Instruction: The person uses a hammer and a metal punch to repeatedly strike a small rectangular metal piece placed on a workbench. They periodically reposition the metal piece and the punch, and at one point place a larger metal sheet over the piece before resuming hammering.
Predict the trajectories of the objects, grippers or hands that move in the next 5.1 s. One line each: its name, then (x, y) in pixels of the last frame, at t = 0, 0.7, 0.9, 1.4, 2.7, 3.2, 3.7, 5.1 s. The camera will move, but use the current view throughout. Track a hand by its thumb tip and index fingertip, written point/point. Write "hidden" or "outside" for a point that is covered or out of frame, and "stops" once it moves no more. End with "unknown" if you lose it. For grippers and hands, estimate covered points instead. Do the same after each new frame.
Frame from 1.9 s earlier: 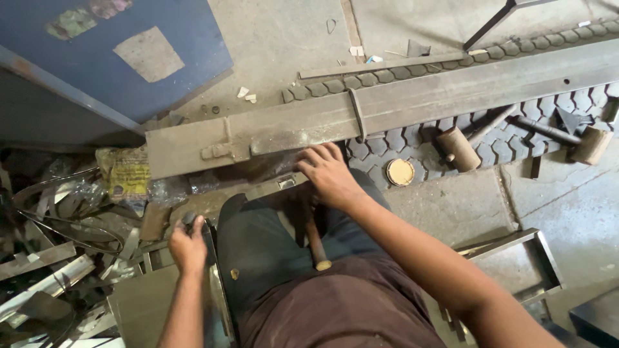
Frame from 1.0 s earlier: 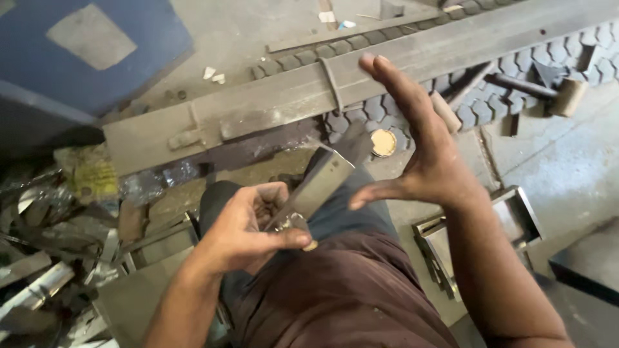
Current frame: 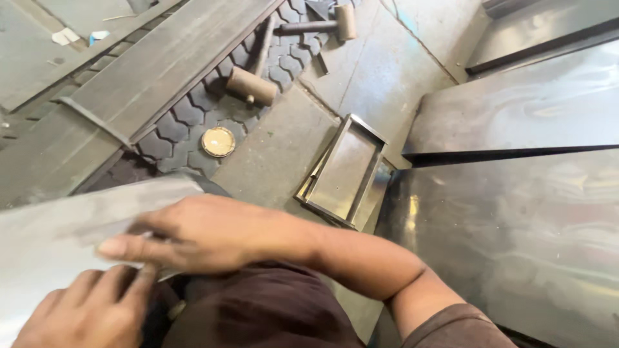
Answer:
steel panel with recessed handle: (82, 237) (362, 183) (383, 167) (361, 167) (345, 181) (345, 181) (345, 181) hidden
steel panel with recessed handle: hidden hidden hidden hidden outside outside (78, 319) (402, 179)
left hand: (138, 305)/(143, 267) (169, 231)/(105, 201) (80, 282)/(50, 265) outside outside outside outside/(116, 322) unknown
right hand: (107, 266)/(125, 245) (368, 178)/(373, 165) (380, 167)/(387, 166) (324, 165)/(344, 168) (143, 166)/(146, 151) outside outside/(67, 325) (371, 161)/(372, 160)

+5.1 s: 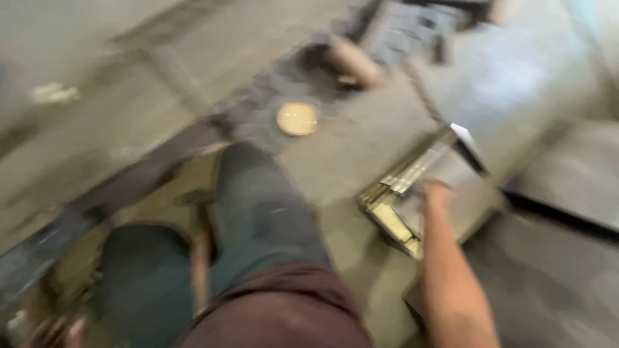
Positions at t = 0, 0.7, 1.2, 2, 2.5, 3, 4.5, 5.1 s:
steel panel with recessed handle: (455, 198) hidden hidden hidden hidden (404, 193) stops
small flanged steel panel: outside outside outside outside outside outside (117, 177) (120, 171)
right hand: (428, 171)/(430, 170) (230, 126)/(230, 113) (190, 148)/(187, 139) (173, 206)/(173, 194) (214, 181)/(212, 168) (107, 300)/(75, 254) (138, 165)/(147, 135) (195, 202)/(201, 180)

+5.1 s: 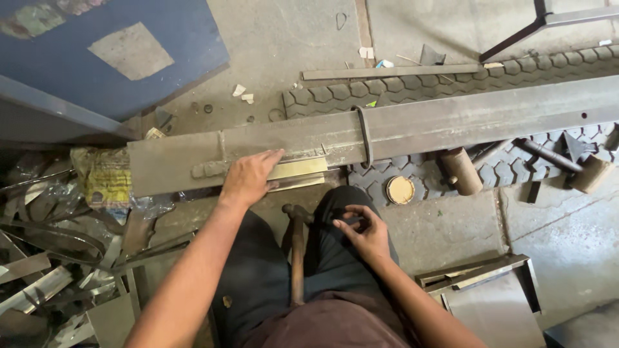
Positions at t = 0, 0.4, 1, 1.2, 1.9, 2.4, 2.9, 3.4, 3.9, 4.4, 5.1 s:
long rectangular steel tray: (160, 274) (160, 274) (174, 326) outside (185, 261) (313, 101) (284, 119) (287, 98) (294, 110) (308, 195) (300, 172)
left hand: (276, 184)/(280, 149) (276, 190)/(261, 144) (225, 315)/(204, 324) outside outside/(62, 300) (276, 195)/(254, 169) (264, 183)/(248, 173) (265, 182)/(236, 174) (261, 177)/(229, 176) (234, 182)/(242, 163) (236, 175)/(239, 166)
right hand: (338, 223)/(348, 209) (337, 218)/(346, 204) (333, 216)/(339, 204) (317, 241)/(321, 222) (297, 310)/(293, 275) (348, 194)/(352, 171) (333, 171)/(335, 155) (333, 169)/(335, 144) (334, 161)/(349, 158) (338, 169)/(340, 149) (339, 163)/(337, 141)

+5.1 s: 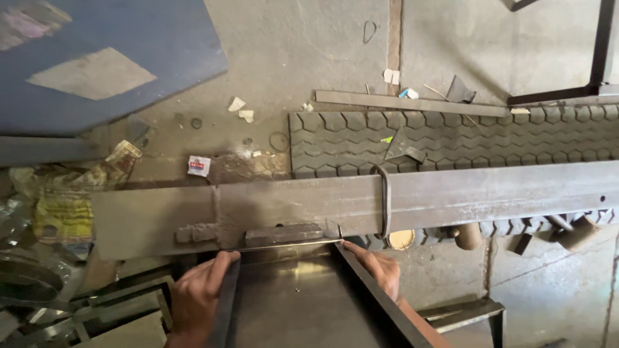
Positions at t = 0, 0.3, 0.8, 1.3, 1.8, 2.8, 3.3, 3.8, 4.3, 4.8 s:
long rectangular steel tray: (305, 309) (303, 313) (292, 307) (296, 303) (274, 296) (225, 250) (226, 254) (228, 261) (282, 297) (301, 324)
thin metal scriber: hidden hidden hidden hidden hidden (405, 253) (415, 252) (431, 259) (424, 239) (293, 258)
left hand: (223, 264)/(228, 251) (218, 267)/(225, 250) (231, 269)/(230, 253) (223, 269)/(221, 245) (237, 268)/(232, 245) (193, 240)/(191, 221) (190, 234)/(190, 216) (195, 236)/(199, 219) (203, 252)/(210, 236) (242, 280)/(228, 263)
right hand: (346, 268)/(348, 240) (347, 264)/(356, 237) (348, 256)/(353, 238) (350, 265)/(351, 242) (344, 272)/(349, 246) (410, 247)/(409, 250) (416, 247)/(413, 247) (427, 246)/(427, 247) (434, 243)/(435, 240) (301, 260)/(294, 254)

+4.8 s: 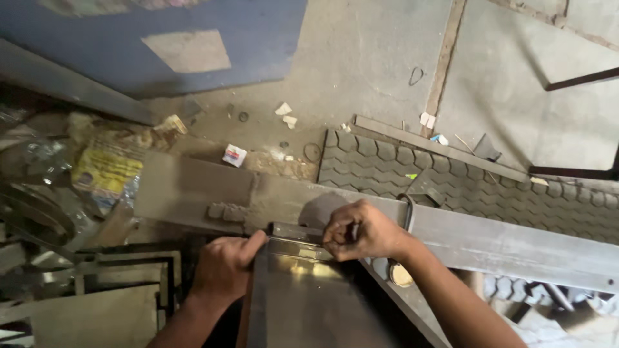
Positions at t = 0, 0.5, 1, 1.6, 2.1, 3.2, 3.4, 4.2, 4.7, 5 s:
thin metal scriber: (327, 245) (312, 256) (308, 254) (308, 252) (316, 251) (329, 254) (331, 252) (326, 251) (369, 258) (397, 263)
left hand: (271, 254)/(261, 236) (275, 255)/(261, 240) (275, 250)/(261, 242) (274, 249)/(260, 243) (270, 247)/(259, 241) (269, 244)/(260, 239) (270, 242)/(261, 239) (274, 246)/(261, 237) (274, 244)/(263, 235) (266, 237)/(262, 229)
right hand: (333, 248)/(329, 241) (325, 268)/(315, 258) (320, 263)/(313, 256) (317, 258)/(314, 253) (328, 264)/(326, 258) (335, 262)/(332, 258) (336, 261)/(333, 258) (336, 263)/(339, 259) (343, 243)/(339, 237) (403, 263)/(397, 259)

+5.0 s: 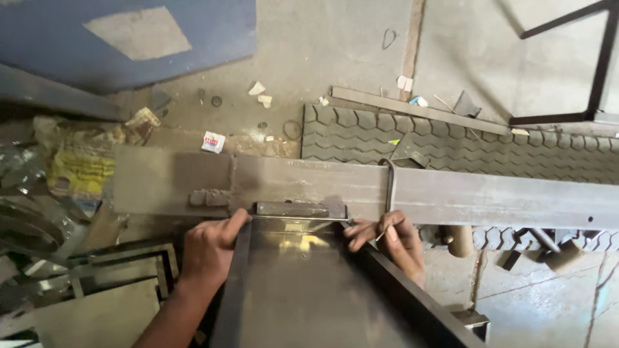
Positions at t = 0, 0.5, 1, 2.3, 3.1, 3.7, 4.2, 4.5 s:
long rectangular steel tray: (314, 295) (576, 249) outside outside stops
wooden-handled ball-peen hammer: hidden (281, 311) (281, 311) (281, 311) (284, 289) (332, 320) (316, 299) (316, 315)
thin metal scriber: (381, 235) hidden hidden (397, 247) hidden hidden hidden hidden
short steel punch: hidden hidden hidden hidden hidden (199, 190) (197, 186) (188, 259)
left hand: (248, 225)/(243, 217) (256, 232)/(236, 195) (269, 251)/(264, 217) (232, 278)/(214, 254) (289, 297)/(264, 297) (193, 199)/(185, 189) (196, 187)/(186, 186) (192, 270)/(190, 247)
right hand: (386, 234)/(381, 231) (576, 333)/(557, 318) outside (397, 246)/(396, 245) (286, 256)/(298, 241) (338, 325)/(343, 325) (316, 310)/(328, 313) (308, 322)/(320, 319)

